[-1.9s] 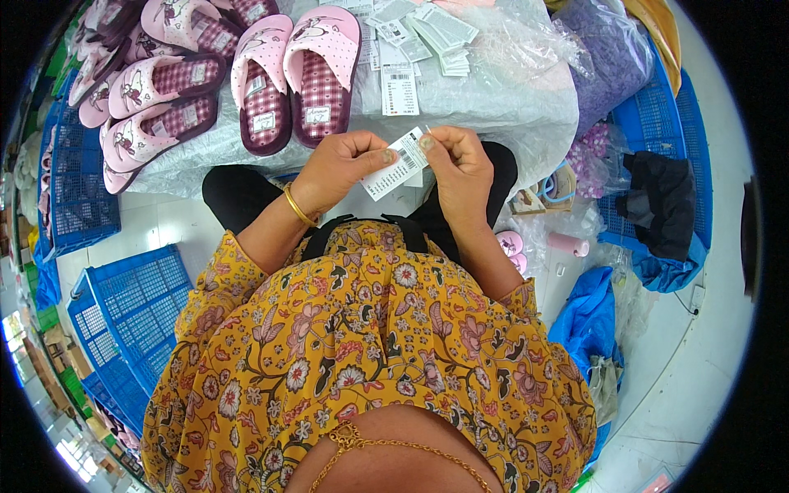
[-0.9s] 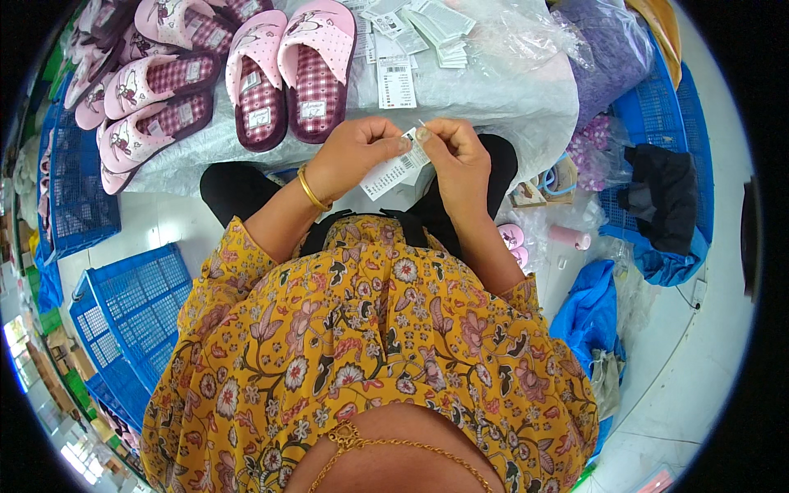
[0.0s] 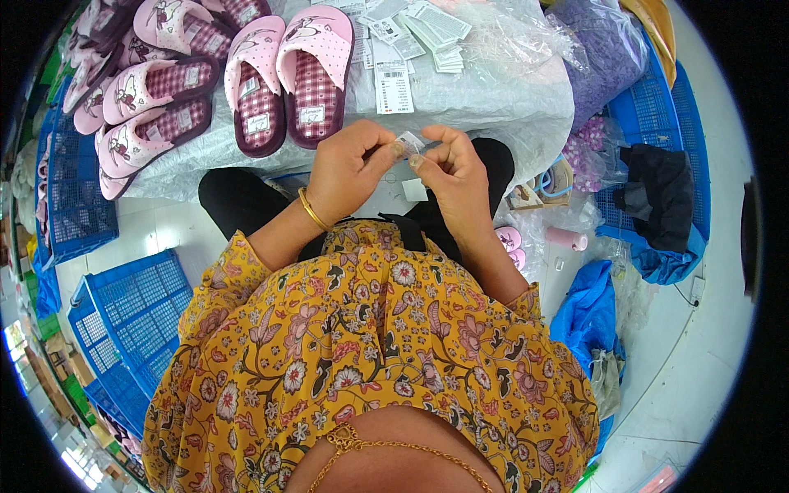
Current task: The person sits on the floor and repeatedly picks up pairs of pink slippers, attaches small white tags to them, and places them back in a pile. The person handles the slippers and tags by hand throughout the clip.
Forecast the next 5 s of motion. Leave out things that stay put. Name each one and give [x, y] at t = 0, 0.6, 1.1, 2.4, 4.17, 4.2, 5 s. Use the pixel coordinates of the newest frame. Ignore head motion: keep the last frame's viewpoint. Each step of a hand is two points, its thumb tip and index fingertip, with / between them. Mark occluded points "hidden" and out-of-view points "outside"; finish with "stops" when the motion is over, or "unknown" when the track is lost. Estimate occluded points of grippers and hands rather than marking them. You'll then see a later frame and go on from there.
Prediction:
bunch of barcode and pink hang tags: [407, 148] [397, 172] [406, 168] [438, 150] [410, 117] [411, 117] [406, 141]
left hand: [393, 150]/[389, 147] [393, 159]/[392, 161] [399, 155]/[395, 152] [413, 28]/[414, 7] [397, 91]/[398, 79] [398, 91]/[398, 80] [404, 120]/[403, 121]
right hand: [414, 161]/[424, 137] [402, 173]/[406, 166] [409, 170]/[414, 160] [443, 157]/[446, 152] [418, 102]/[434, 74] [417, 103]/[434, 74] [421, 139]/[431, 119]

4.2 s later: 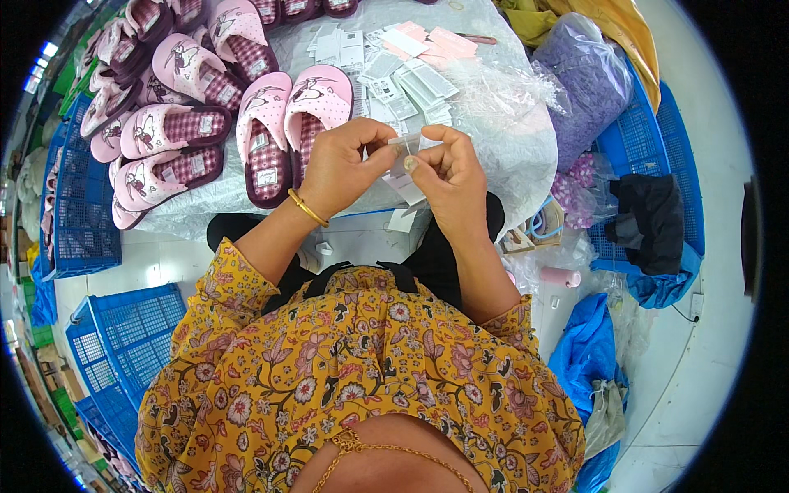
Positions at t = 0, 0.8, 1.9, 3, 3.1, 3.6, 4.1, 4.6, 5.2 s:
pair of pink slippers with plaid insoles: [292, 124] [292, 124] [292, 124] [292, 124] [292, 124] [292, 124] [292, 124] [281, 141] [282, 149]
bunch of barcode and pink hang tags: [403, 176] [399, 198] [411, 198] [407, 184] [407, 190] [369, 220] [335, 235] [288, 230] [327, 222]
left hand: [392, 152]/[392, 141] [397, 179]/[397, 178] [371, 88]/[362, 79] [396, 165]/[391, 160] [392, 172]/[392, 168] [372, 188]/[368, 184] [291, 160]/[305, 146] [287, 133]/[304, 124] [305, 128]/[304, 127]
right hand: [409, 163]/[424, 135] [413, 196]/[422, 177] [423, 193]/[424, 185] [413, 166]/[420, 152] [410, 173]/[416, 161] [397, 211]/[404, 192] [355, 258]/[355, 252] [313, 178]/[318, 174] [319, 155]/[329, 140]

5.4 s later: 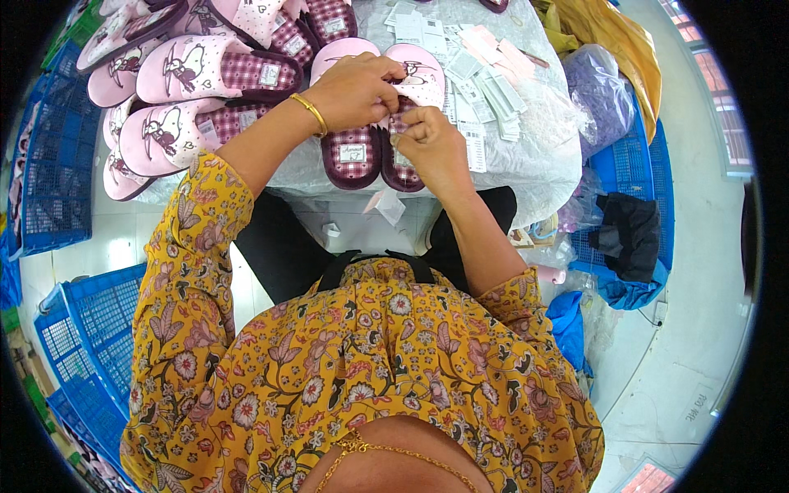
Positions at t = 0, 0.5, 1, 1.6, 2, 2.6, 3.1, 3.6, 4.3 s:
left hand: [384, 109]/[386, 108] [385, 111]/[388, 109] [390, 96]/[399, 90] [357, 106]/[365, 98] [356, 117]/[376, 106] [358, 119]/[378, 106] [367, 110]/[375, 105] [359, 91]/[368, 87] [357, 89]/[357, 83]
right hand: [396, 139]/[406, 125] [395, 133]/[406, 123] [402, 123]/[407, 117] [395, 117]/[394, 112] [383, 133]/[391, 113] [389, 125]/[390, 107] [384, 122]/[387, 107] [419, 177]/[425, 155] [420, 198]/[424, 188]

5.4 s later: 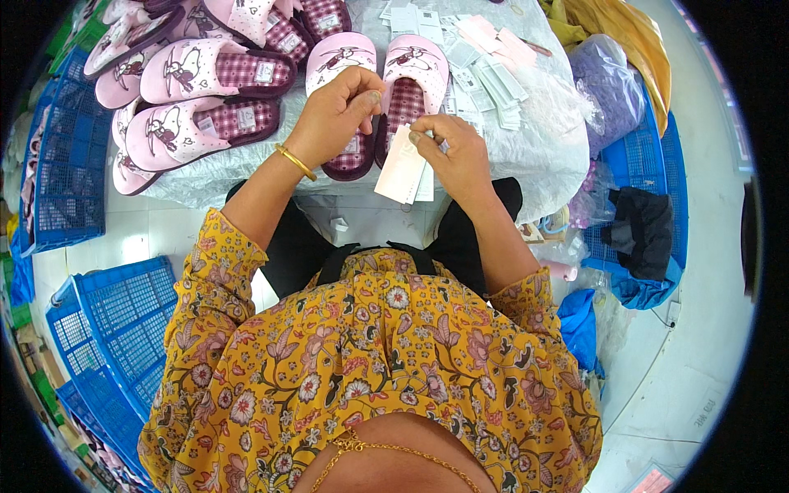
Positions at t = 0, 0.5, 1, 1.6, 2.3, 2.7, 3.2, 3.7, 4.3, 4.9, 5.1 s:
pair of pink slippers with plaid insoles: [387, 96] [387, 96] [387, 96] [387, 96] [387, 96] [387, 96] [358, 86] [386, 89] hidden hidden hidden
pair of pink slippers with plaid insoles: [284, 17] [284, 17] [284, 17] [284, 17] [284, 17] [284, 17] [284, 17] [284, 17] [284, 17] outside outside
bunch of barcode and pink hang tags: [403, 166] [415, 167] [413, 170] [414, 174] [409, 173] [416, 159] [416, 170] [485, 103] hidden hidden hidden
left hand: [374, 96]/[379, 93] [393, 120]/[402, 117] [395, 130]/[400, 124] [393, 134]/[397, 129] [393, 136]/[394, 131] [368, 117]/[370, 105] [307, 105]/[305, 101] [316, 110]/[314, 102] [327, 114]/[325, 104] [312, 114]/[305, 103] [310, 112]/[295, 99]
right hand: [415, 140]/[419, 131] [412, 138]/[425, 133] [407, 140]/[419, 135] [404, 143]/[413, 137] [409, 143]/[410, 135] [412, 136]/[417, 130] [366, 100]/[383, 63] [406, 92]/[408, 74] unknown

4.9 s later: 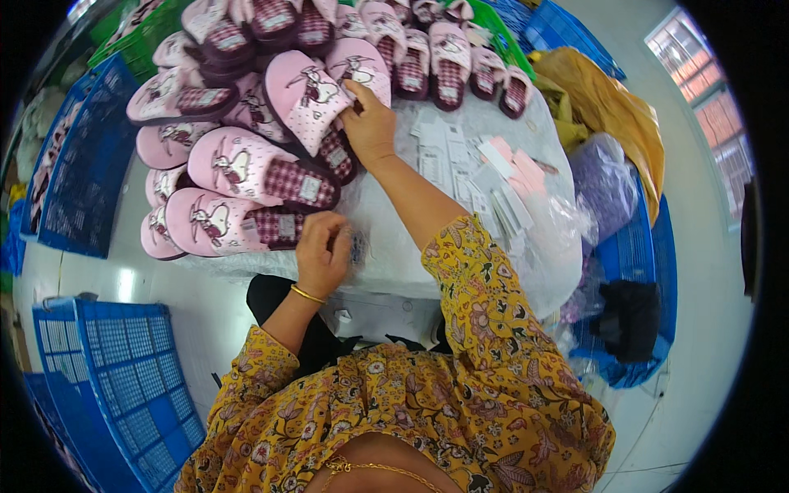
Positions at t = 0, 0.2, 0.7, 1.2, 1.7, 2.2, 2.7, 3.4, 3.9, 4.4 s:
pair of pink slippers with plaid insoles: [330, 101] [371, 128] [389, 228] [405, 228] stops
pink paper tag: hidden hidden [514, 162] [498, 154] [509, 155] [528, 283] [553, 242] [565, 248] [549, 247] [571, 241]
left hand: [347, 231]/[343, 221] [346, 229]/[334, 214] [329, 205]/[323, 198] [317, 212]/[311, 202] [312, 212]/[307, 199] [474, 265]/[480, 252] [538, 227]/[531, 222] [551, 234]/[546, 234] [539, 232]/[531, 235] [544, 213]/[549, 219]
right hand: [343, 108]/[352, 82] [377, 127]/[387, 104] [390, 224]/[409, 187] [492, 173]/[499, 161] [514, 160]/[514, 157] [491, 271]/[499, 265] [513, 294]/[521, 287] [528, 278]/[534, 275] [507, 345]/[511, 342] [533, 337]/[532, 336]

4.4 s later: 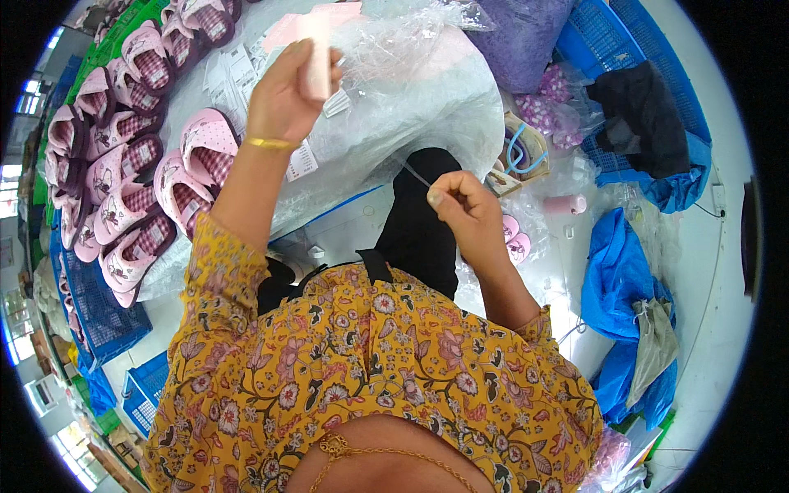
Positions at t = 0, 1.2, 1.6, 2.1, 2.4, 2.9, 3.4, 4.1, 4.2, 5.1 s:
pink paper tag: [316, 55] [374, 247] [366, 249] [362, 252] [357, 239] [336, 195] [324, 170] [323, 202] [325, 226] hidden
thin plastic tag string: [415, 175] [368, 186] [363, 185] [359, 183] [373, 181] [378, 214] [374, 235] [380, 224] [373, 225] [346, 211]
left hand: [297, 53]/[326, 49] [378, 238]/[377, 246] [374, 241]/[374, 250] [371, 242]/[371, 252] [362, 225]/[367, 230] [342, 188]/[350, 179] [318, 162]/[339, 148] [307, 171]/[348, 182] [329, 194]/[348, 204] [334, 210]/[332, 200]
right hand: [431, 196]/[433, 195] [373, 174]/[365, 165] [365, 178]/[359, 167] [358, 178]/[359, 170] [372, 168]/[369, 156] [367, 189]/[374, 163] [358, 197]/[360, 180] [372, 194]/[375, 186] [373, 211]/[371, 203] [351, 211]/[351, 197]

